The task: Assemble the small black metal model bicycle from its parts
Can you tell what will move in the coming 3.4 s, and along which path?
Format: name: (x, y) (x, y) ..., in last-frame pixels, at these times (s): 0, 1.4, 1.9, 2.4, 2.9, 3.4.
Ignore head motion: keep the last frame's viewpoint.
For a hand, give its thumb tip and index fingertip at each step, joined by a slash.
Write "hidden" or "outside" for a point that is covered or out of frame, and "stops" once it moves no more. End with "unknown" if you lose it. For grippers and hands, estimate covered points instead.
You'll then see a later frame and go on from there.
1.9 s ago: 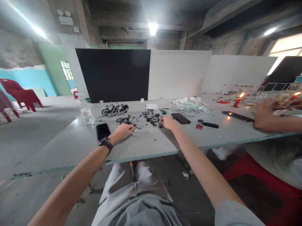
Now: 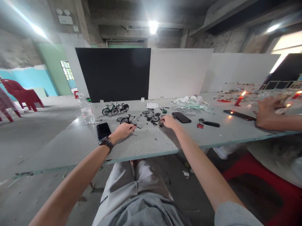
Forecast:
right hand: (162, 120)/(160, 122) (164, 121)/(162, 121) (154, 119)/(152, 120) (154, 120)/(152, 121) (159, 119)/(156, 119) (159, 120)/(156, 118)

